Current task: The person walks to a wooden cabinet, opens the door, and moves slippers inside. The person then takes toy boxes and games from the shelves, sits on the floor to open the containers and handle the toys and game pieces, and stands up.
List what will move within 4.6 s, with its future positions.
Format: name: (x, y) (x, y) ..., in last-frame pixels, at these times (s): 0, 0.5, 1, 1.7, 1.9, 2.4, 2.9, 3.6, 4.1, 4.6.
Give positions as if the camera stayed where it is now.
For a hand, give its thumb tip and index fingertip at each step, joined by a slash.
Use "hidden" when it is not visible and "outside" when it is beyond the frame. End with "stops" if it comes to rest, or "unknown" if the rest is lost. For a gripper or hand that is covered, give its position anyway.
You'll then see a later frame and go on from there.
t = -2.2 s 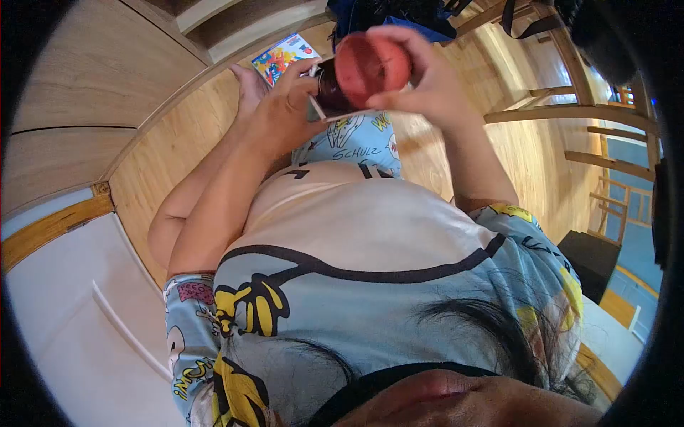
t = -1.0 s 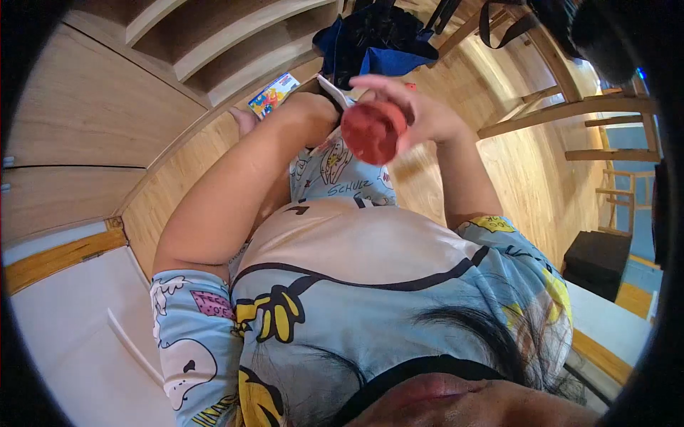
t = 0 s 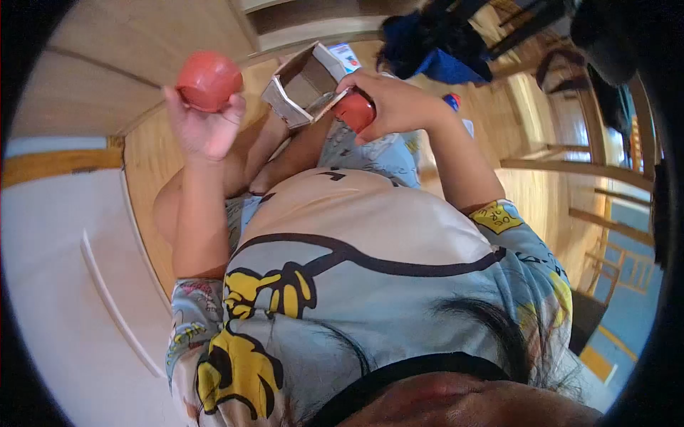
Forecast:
red toy barrel top half with pirate figure: (355, 110) (305, 124) (311, 104) (321, 72) (301, 89) (296, 98) (294, 97) (298, 95) (298, 93) (284, 83)
red toy barrel bottom half: (208, 81) (195, 120) (220, 123) (233, 113) (261, 104) (269, 103) stops
small open cardboard toy box: (306, 85) (275, 128) (291, 134) stops
left hand: (171, 89)/(203, 57) (166, 123)/(201, 94) (178, 129)/(223, 95) (198, 109)/(233, 89) (239, 87)/(259, 82) (254, 81)/(267, 81) (254, 79)/(269, 82) (253, 82)/(259, 77) (257, 80)/(259, 74) (244, 76)/(277, 73)
right hand: (366, 138)/(345, 90) (320, 148)/(293, 113) (312, 122)/(303, 85) (347, 59)/(323, 49) (303, 111)/(300, 69) (299, 118)/(291, 75) (297, 118)/(288, 75) (301, 121)/(291, 77) (298, 116)/(293, 68) (298, 94)/(308, 44)

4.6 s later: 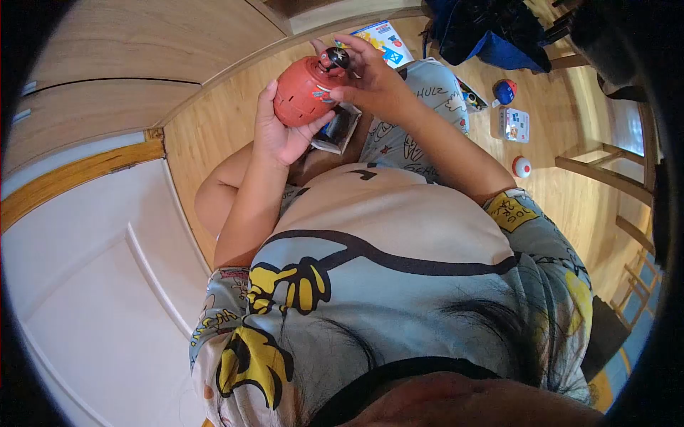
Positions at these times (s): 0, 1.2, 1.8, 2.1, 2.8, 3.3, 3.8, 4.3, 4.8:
red toy barrel top half with pirate figure: (314, 82) (323, 82) (355, 81) (349, 82) (344, 82) (344, 90) (344, 94) (354, 87) (330, 121)
red toy barrel bottom half: (295, 102) (303, 99) (321, 91) (316, 90) (312, 88) (315, 96) (316, 100) (319, 94) (319, 129)
small open cardboard toy box: (336, 128) (336, 128) (336, 128) (336, 128) (336, 128) (336, 128) (336, 128) (336, 128) (321, 125)
left hand: (267, 78)/(306, 69) (280, 70)/(310, 67) (304, 84)/(312, 72) (330, 100)/(306, 68) (313, 77)/(302, 58) (299, 72)/(301, 61) (295, 70)/(305, 68) (281, 78)/(286, 59) (328, 150)/(304, 99)
right hand: (330, 95)/(336, 35) (329, 100)/(332, 43) (362, 83)/(358, 39) (357, 87)/(348, 56) (354, 82)/(345, 57) (346, 81)/(338, 69) (347, 82)/(339, 82) (363, 90)/(353, 64) (341, 138)/(321, 105)

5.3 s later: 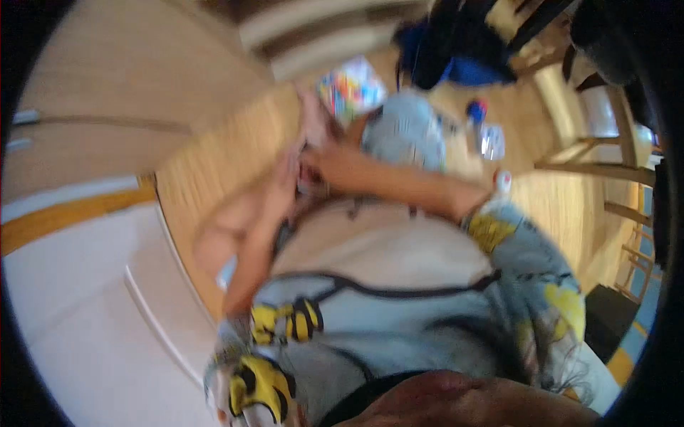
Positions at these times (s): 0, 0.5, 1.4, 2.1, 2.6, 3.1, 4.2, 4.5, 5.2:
red toy barrel top half with pirate figure: (308, 171) (241, 118) (242, 132) stops
small open cardboard toy box: (306, 174) (240, 121) (241, 132) stops
clear plastic tub of small pieces: hidden hidden hidden hidden (471, 57) (486, 99) (499, 108) stops
left hand: (295, 166)/(295, 152) (225, 127)/(234, 118) (234, 134)/(227, 129) (225, 131)/(209, 127) (247, 123)/(243, 107) unknown

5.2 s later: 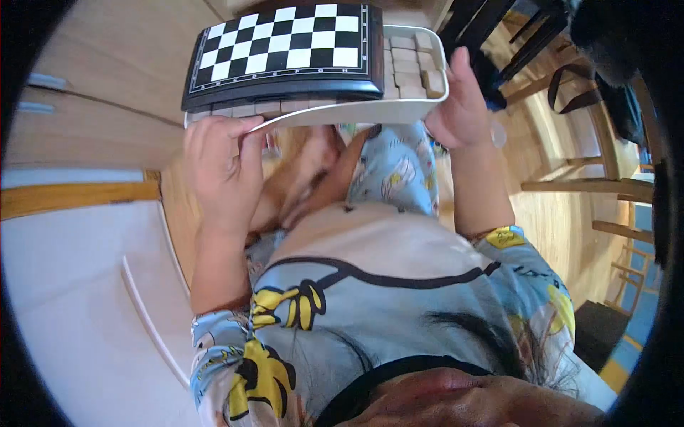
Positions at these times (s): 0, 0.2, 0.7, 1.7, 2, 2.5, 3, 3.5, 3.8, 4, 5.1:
white tray of wooden blocks: (321, 94) (309, 144) (311, 156) (317, 156) (315, 157) (341, 129) stops
folding black-and-white chess case: (284, 53) (280, 133) (282, 153) (270, 129) (282, 131) (307, 127) (317, 137) (297, 146) (293, 148) (291, 149) (285, 154)
bunch of green and white chess pieces: hidden hidden hidden hidden hidden hidden (317, 131) (301, 146) stops
left hand: (256, 130)/(255, 124) (272, 171)/(275, 169) (295, 195)/(300, 182) (274, 152)/(256, 137) (278, 152)/(264, 136) (304, 150)/(289, 132) (313, 145)/(300, 123) (266, 131)/(286, 136) (262, 137)/(286, 139) (261, 140)/(285, 143) (258, 143)/(284, 145)
right hand: (463, 50)/(405, 39) (367, 92)/(342, 102) (322, 102)/(315, 109) (349, 118)/(342, 103) (328, 122)/(325, 98) (310, 135)/(313, 99) (328, 140)/(316, 128) (332, 137)/(309, 134) (324, 137)/(305, 128) (324, 133)/(318, 111) (308, 169)/(299, 162)

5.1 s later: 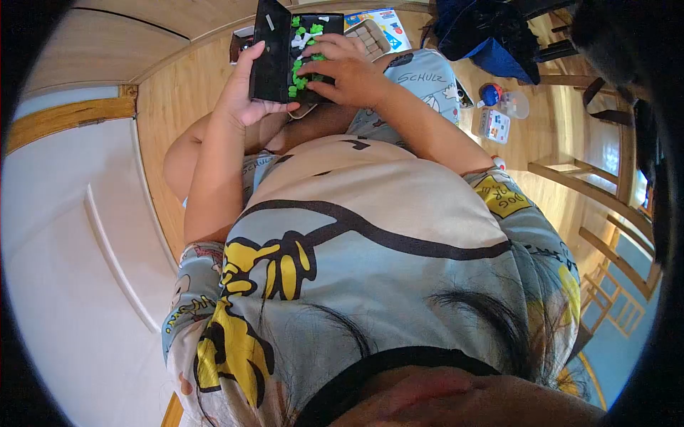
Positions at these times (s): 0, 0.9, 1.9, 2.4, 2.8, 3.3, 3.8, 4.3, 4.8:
folding black-and-white chess case: (291, 56) (289, 56) (288, 56) (290, 54) (291, 55) (293, 56) (297, 58) (305, 62) (314, 51)
bunch of green and white chess pieces: (305, 53) (305, 54) (306, 53) (311, 54) (312, 55) (315, 53) (317, 54) (323, 60) (334, 54)
left hand: (258, 40)/(289, 50) (256, 38)/(288, 49) (255, 40)/(285, 49) (252, 40)/(285, 48) (252, 39)/(284, 47) (253, 43)/(288, 49) (261, 45)/(291, 54) (273, 50)/(301, 61) (329, 75)/(285, 42)
right hand: (313, 82)/(304, 72) (314, 81)/(310, 74) (320, 61)/(320, 59) (325, 50)/(332, 26) (323, 33)/(339, 8) (326, 27)/(341, 7) (332, 25)/(340, 12) (329, 29)/(342, 16) (348, 15)/(337, 16)

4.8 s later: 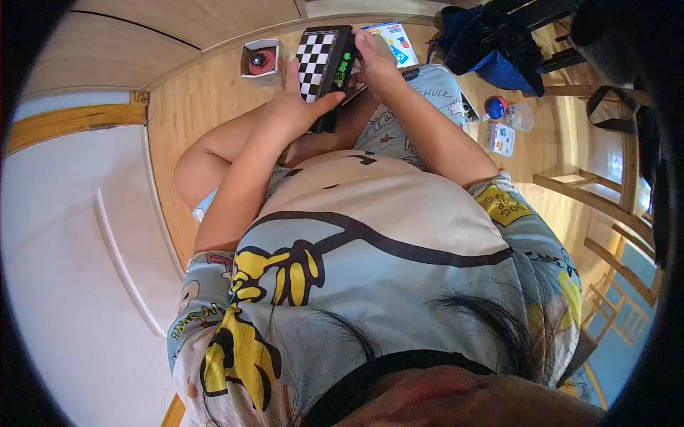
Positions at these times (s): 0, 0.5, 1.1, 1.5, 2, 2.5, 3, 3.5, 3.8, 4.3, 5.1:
small open cardboard toy box: (261, 60) (261, 60) (261, 60) (261, 60) (261, 60) (261, 60) (261, 60) (261, 60) (261, 60) (275, 45) (293, 43)
white tray of wooden blocks: (355, 91) (355, 91) (355, 91) (355, 91) (355, 91) (357, 71) (290, 61) (214, 83) (229, 79) (250, 74) (250, 74)
folding black-and-white chess case: (324, 67) (327, 66) (326, 62) (328, 64) (340, 84) (337, 77) (255, 67) (191, 86) (197, 85) (202, 87) (218, 77)
left hand: (338, 92)/(295, 57) (340, 107)/(294, 55) (341, 104)/(290, 56) (334, 107)/(294, 53) (333, 126)/(321, 63) (319, 122)/(314, 60) (244, 120)/(223, 52) (197, 119)/(172, 85) (204, 113)/(182, 85) (206, 113)/(190, 84) (225, 111)/(201, 72)
right hand: (356, 32)/(345, 32) (351, 36)/(343, 30) (324, 72)/(323, 79) (324, 77)/(327, 86) (366, 83)/(372, 68) (368, 45)/(375, 37) (333, 17)/(330, 19) (218, 69)/(208, 55) (231, 68)/(224, 58) (270, 59)/(256, 52) unknown

